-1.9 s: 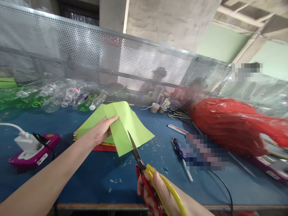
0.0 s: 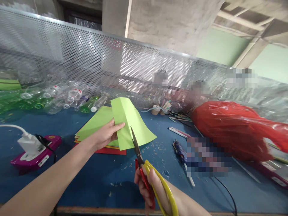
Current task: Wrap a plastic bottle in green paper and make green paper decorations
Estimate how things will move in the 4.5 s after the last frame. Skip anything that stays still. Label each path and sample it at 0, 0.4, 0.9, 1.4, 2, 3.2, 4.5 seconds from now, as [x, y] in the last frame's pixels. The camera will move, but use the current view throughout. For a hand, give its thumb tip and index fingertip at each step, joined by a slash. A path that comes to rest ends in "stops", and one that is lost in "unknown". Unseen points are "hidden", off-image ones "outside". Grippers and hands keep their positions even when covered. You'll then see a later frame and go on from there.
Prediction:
green paper sheet: [134, 124] [133, 125] [133, 125] [133, 125] [134, 125] [134, 129] [135, 131]
left hand: [126, 123]/[128, 118] [127, 124]/[129, 120] [127, 126]/[129, 120] [128, 126]/[130, 120] [129, 127]/[130, 121] [126, 123]/[130, 125] [126, 125]/[130, 128]
right hand: [147, 167]/[136, 183] [145, 163]/[135, 179] [147, 160]/[140, 180] [145, 164]/[141, 181] [147, 165]/[143, 178] [147, 167]/[138, 185] [148, 171]/[144, 181]

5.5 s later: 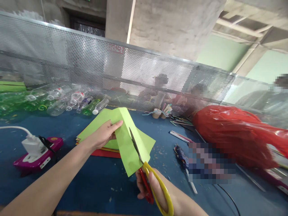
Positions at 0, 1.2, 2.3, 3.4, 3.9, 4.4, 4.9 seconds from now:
red and yellow scissors: [144, 167] [145, 164] [145, 162] [139, 156] stops
green paper sheet: [135, 133] [136, 133] [138, 135] [143, 138] stops
left hand: [124, 121]/[129, 123] [125, 122]/[129, 125] [126, 122]/[128, 124] [125, 125]/[126, 126] [126, 129]/[128, 130] stops
right hand: [147, 172]/[141, 189] [147, 170]/[147, 188] [148, 159]/[139, 186] [144, 151]/[137, 173] [139, 153]/[135, 170] [142, 154]/[140, 171] [143, 154]/[140, 170]

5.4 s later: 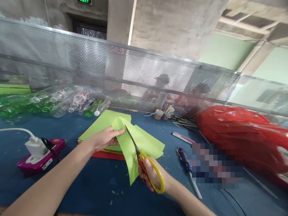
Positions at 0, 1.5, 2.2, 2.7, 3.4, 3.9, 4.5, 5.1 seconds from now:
red and yellow scissors: [141, 157] [141, 154] [142, 154] [143, 153] [143, 155] [144, 153] stops
green paper strip: [128, 150] [129, 151] [131, 152] [132, 153] [131, 150] [132, 151] [134, 151] [135, 153]
left hand: [126, 130]/[127, 131] [127, 124]/[128, 127] [129, 126]/[129, 128] [128, 125]/[129, 126] [129, 126]/[124, 122] [128, 127]/[127, 124] [127, 128]/[125, 125] [127, 128]/[127, 126]
right hand: [143, 158]/[142, 174] [141, 155]/[141, 172] [143, 157]/[142, 167] [145, 157]/[143, 168] [146, 159]/[141, 172] [146, 158]/[144, 170] stops

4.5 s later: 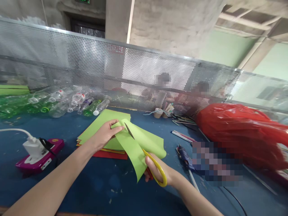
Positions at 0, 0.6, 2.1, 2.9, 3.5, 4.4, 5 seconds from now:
red and yellow scissors: [144, 152] [145, 152] [143, 153] [142, 150] [142, 150] stops
left hand: [126, 127]/[124, 124] [126, 127]/[126, 125] [127, 129]/[129, 128] stops
right hand: [143, 157]/[142, 167] [144, 158]/[142, 167] [145, 157]/[144, 168] [144, 158]/[144, 163] [142, 156]/[143, 162] [139, 152]/[141, 161] [138, 152]/[141, 160]

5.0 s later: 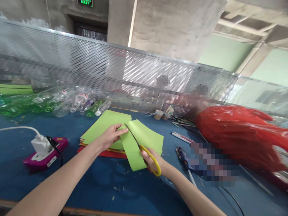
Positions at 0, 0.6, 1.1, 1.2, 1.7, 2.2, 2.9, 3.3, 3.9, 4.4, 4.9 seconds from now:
red and yellow scissors: [141, 148] [141, 148] [142, 148] [142, 148] [142, 147] [142, 147] [143, 147] [145, 148] [155, 152] [153, 144] hidden
green paper sheet: [145, 136] [145, 135] [145, 136] [145, 136] [145, 137] [145, 136] [146, 136] [143, 132] [119, 122] [125, 126] [125, 126]
green paper strip: [131, 150] [131, 150] [135, 158] [135, 158] [133, 155] [133, 152] [137, 159] [133, 161] [112, 140] [115, 145] [149, 192]
left hand: [131, 130]/[131, 129] [130, 130]/[130, 129] [131, 131]/[131, 129] [131, 131]/[131, 129] [131, 131]/[131, 130] [130, 131]/[131, 130] [132, 132]/[131, 130] [129, 129]/[127, 127] [101, 122]/[100, 120] [122, 120]/[122, 119] [156, 154]/[157, 156]
right hand: [140, 151]/[142, 159] [139, 150]/[142, 161] [140, 150]/[146, 167] [140, 150]/[146, 168] [140, 150]/[144, 162] [139, 150]/[144, 160] [139, 150]/[145, 159] [149, 138]/[147, 161] [151, 151]/[158, 168] [151, 146]/[158, 146] unknown

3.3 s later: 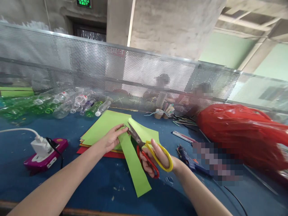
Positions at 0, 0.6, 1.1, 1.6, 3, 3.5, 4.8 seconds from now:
red and yellow scissors: [144, 148] [154, 152] [152, 144] hidden [154, 139] stops
green paper sheet: [143, 131] [119, 123] [124, 126] stops
green paper strip: [133, 161] [113, 140] [115, 145] [149, 192] [147, 187] [148, 188] [154, 194]
purple pen: [186, 137] [186, 137] [186, 137] [186, 137] hidden [176, 138] [161, 148]
left hand: [129, 129]/[127, 127] [101, 123]/[100, 120] [122, 120]/[122, 119] [156, 154]/[157, 155] [156, 177]/[158, 170] [156, 176]/[158, 169] [149, 154]/[150, 157]
right hand: [149, 138]/[146, 161] [151, 151]/[158, 168] [151, 145]/[158, 146] unknown

